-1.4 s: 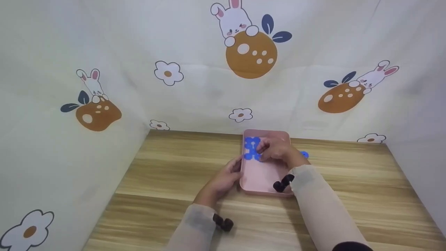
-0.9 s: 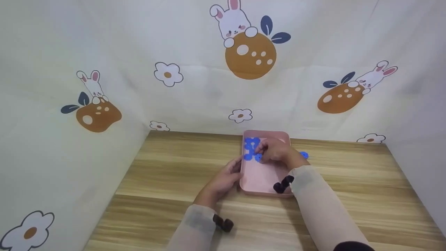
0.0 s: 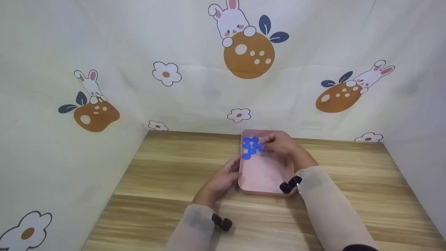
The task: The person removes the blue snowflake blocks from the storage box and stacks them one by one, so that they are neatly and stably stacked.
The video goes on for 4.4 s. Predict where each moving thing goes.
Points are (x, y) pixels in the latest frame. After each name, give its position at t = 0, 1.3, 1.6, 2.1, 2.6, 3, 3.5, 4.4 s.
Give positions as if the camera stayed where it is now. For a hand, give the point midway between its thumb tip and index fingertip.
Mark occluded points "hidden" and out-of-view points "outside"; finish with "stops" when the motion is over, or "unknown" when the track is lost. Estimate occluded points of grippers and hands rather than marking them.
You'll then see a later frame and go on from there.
blue snowflake block: (260, 148) (296, 146) (303, 149) (303, 153) stops
right hand: (259, 147) (296, 145) (304, 149) (305, 152) (304, 153) (304, 153) (304, 153) (304, 148)

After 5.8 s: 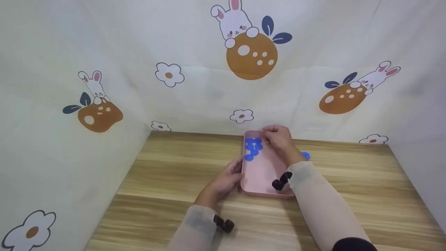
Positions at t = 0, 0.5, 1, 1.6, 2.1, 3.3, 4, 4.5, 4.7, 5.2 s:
blue snowflake block: (259, 147) (259, 147) (258, 146) (258, 147) (259, 147) (260, 136) (280, 133) (301, 140) (306, 143) (309, 149)
right hand: (260, 134) (257, 142) (257, 148) (257, 149) (258, 149) (260, 134) (280, 132) (301, 138) (306, 141) (309, 149)

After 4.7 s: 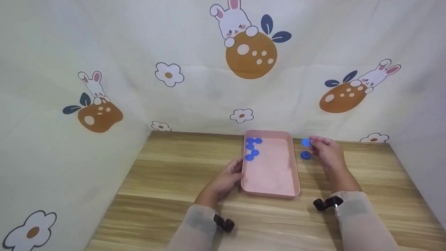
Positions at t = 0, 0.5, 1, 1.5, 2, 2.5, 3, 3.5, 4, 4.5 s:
blue snowflake block: (306, 142) (309, 149) (307, 152) stops
right hand: (307, 140) (309, 148) (308, 152) (308, 153) (307, 153) (309, 152) (307, 146) (294, 142) (277, 137) (264, 135)

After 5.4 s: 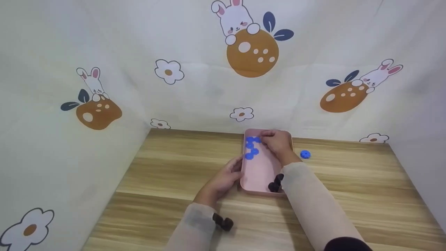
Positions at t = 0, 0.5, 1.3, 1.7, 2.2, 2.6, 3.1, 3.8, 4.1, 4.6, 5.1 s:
blue snowflake block: (258, 139) (258, 140) (260, 141) (259, 140) (260, 137) (261, 130) (274, 128) (305, 140) (309, 145) (307, 150) (306, 152)
right hand: (258, 138) (257, 141) (257, 143) (258, 141) (259, 136) (261, 129) (274, 127) (305, 139) (310, 145) (306, 151) (306, 152)

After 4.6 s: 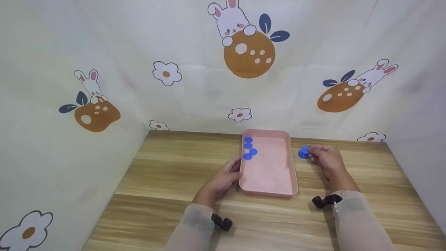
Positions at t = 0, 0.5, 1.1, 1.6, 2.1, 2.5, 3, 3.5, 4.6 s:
right hand: (304, 150) (304, 152) (304, 152) (305, 152) (306, 147) (295, 140) (274, 134) (257, 133) (251, 145)

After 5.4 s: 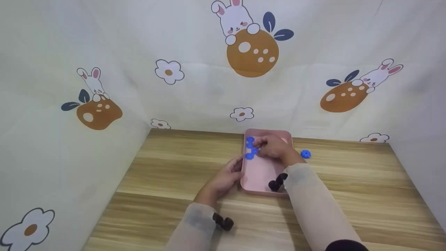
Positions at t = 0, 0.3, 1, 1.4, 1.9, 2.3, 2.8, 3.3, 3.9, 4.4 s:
blue snowflake block: (255, 151) (255, 150) (253, 149) (254, 149) (253, 140) (259, 136) (282, 138) (302, 144) (308, 150) (306, 151)
right hand: (253, 152) (254, 152) (251, 151) (252, 148) (254, 139) (260, 135) (283, 137) (302, 143) (308, 150) (308, 151)

